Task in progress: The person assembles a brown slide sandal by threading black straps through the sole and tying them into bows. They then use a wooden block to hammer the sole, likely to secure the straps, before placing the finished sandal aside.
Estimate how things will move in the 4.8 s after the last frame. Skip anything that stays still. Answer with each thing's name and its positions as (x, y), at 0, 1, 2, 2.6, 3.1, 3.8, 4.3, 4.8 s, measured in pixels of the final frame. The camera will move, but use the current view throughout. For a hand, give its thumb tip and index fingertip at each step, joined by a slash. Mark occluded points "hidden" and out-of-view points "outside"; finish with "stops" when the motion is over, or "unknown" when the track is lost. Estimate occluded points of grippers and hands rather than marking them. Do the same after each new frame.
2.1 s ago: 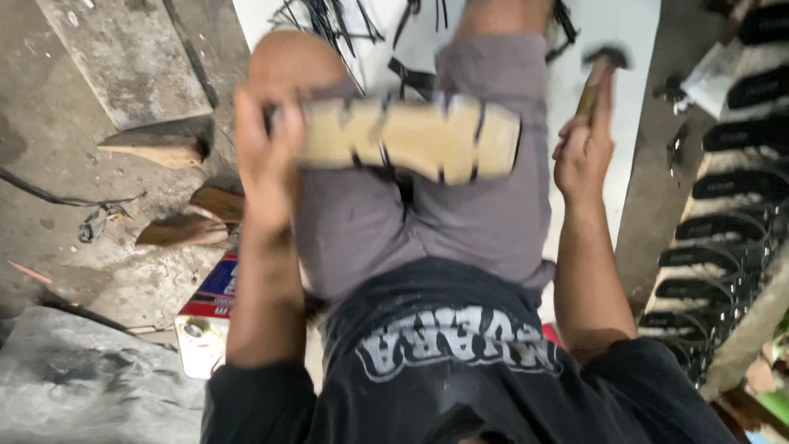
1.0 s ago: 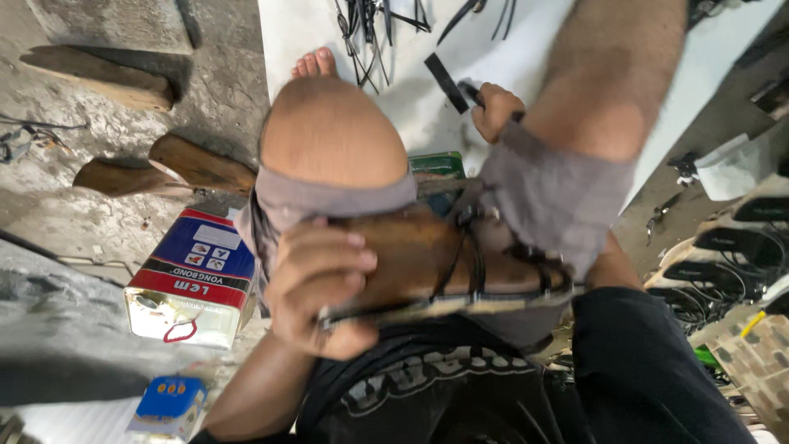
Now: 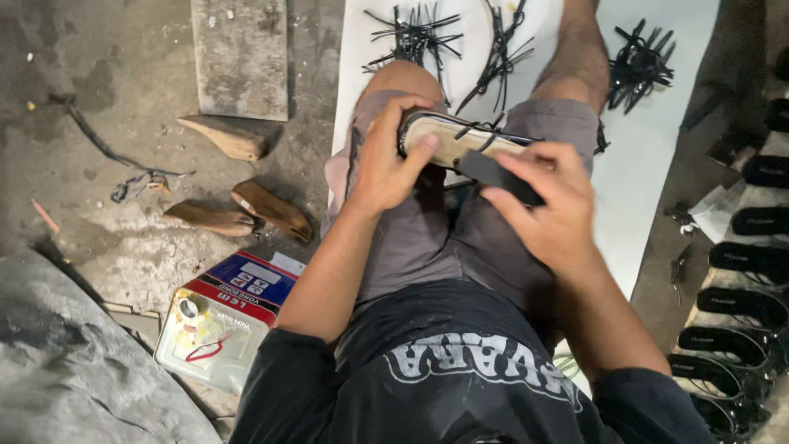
brown wooden shoe last: (493, 152) (564, 173) (458, 129) (429, 266) (485, 258) stops
black sandal with bow straps: (466, 142) (498, 148) (432, 90) (409, 72) (752, 143) outside outside outside
left hand: (436, 136)/(423, 102) (456, 146)/(428, 112) (401, 99)/(465, 83) (329, 38)/(453, 50) (510, 118)/(510, 98) (516, 86)/(516, 76) (513, 71)/(505, 65) unknown
right hand: (501, 194)/(517, 160) (518, 189)/(528, 177) (456, 216)/(502, 155) (479, 313)/(470, 255) (603, 217)/(615, 189) outside outside outside

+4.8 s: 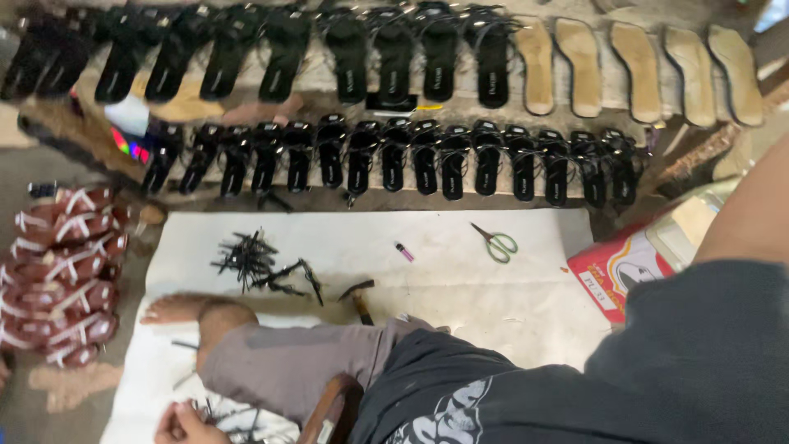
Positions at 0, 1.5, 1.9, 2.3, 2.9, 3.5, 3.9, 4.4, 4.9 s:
brown wooden shoe last: (333, 412) outside outside outside outside outside (299, 438) outside outside
black sandal sole: hidden (215, 421) (247, 423) (260, 424) (259, 425) (243, 421) (238, 413) (218, 420) (213, 418)
black bow strap: (311, 279) (311, 279) (311, 279) (333, 281) (363, 284) (321, 319) (263, 368) (289, 422) (287, 403)
right hand: (503, 162)/(496, 159) (242, 403)/(231, 396) (263, 405)/(251, 402) (288, 313)/(287, 314) (342, 264)/(347, 259) (354, 275)/(338, 268) (293, 348)/(292, 337) (358, 383)/(348, 387) (313, 360)/(309, 352)

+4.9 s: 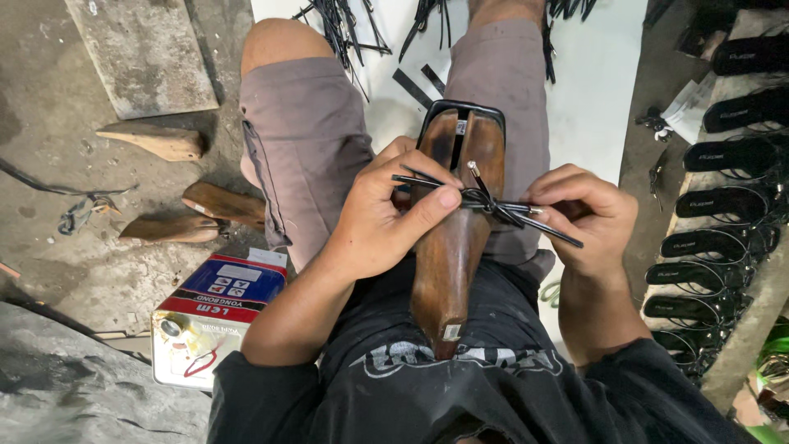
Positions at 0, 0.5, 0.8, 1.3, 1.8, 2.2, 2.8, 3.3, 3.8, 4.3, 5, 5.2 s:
brown wooden shoe last: (452, 234) (455, 240) (456, 240) (467, 242) (464, 243) (470, 247) (482, 268) (465, 257) (453, 270) (456, 256) (470, 238) (464, 233)
black sandal sole: (464, 109) (468, 115) (469, 116) (484, 118) (483, 126) (493, 136) (497, 150) (476, 165) (440, 186) (453, 164) (485, 129) (478, 122)
black bow strap: (487, 203) (495, 205) (494, 202) (486, 212) (476, 208) (485, 216) (522, 219) (475, 242) (453, 251) (457, 236) (479, 205) (475, 198)
left hand: (451, 196)/(451, 190) (462, 207)/(460, 184) (459, 204)/(449, 190) (440, 197)/(439, 209) (430, 180)/(424, 194) (411, 182)/(412, 187) (443, 188)/(444, 179) (432, 230)/(435, 157) (402, 245)/(404, 183) (418, 227)/(422, 185) (422, 235)/(411, 185) (416, 221)/(409, 205)
right hand: (532, 208)/(539, 198) (523, 207)/(519, 208) (524, 204)/(519, 203) (521, 205)/(531, 200) (514, 203)/(531, 195) (524, 210)/(543, 204) (549, 225)/(562, 211) (511, 235)/(533, 221) (521, 223)/(514, 214) (515, 200)/(505, 185) (580, 178)/(545, 190) (602, 186)/(559, 211)

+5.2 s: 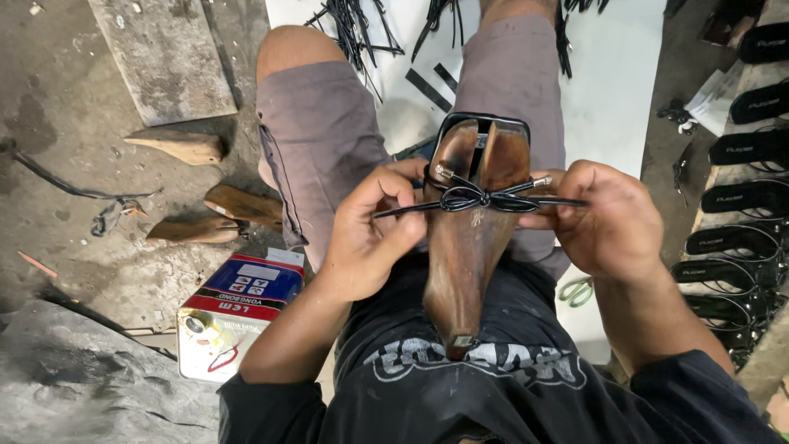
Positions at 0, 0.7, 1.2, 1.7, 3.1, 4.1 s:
brown wooden shoe last: (470, 234) (431, 255) (430, 262) (444, 262) (469, 303) (475, 310)
black sandal sole: (483, 120) (426, 157) (425, 170) (452, 171) (512, 212) (520, 229)
black bow strap: (481, 199) (415, 231) (409, 242) (436, 249) (513, 252) (509, 264)
left hand: (419, 222)/(412, 206) (371, 223)/(371, 214) (373, 230)/(372, 226) (390, 237)/(381, 239) (460, 250)/(458, 245) (478, 289)/(470, 229)
right hand: (614, 185)/(569, 211) (505, 236)/(496, 226) (498, 245)/(488, 234) (510, 259)/(507, 233) (544, 233)/(529, 186) (525, 255)/(523, 215)

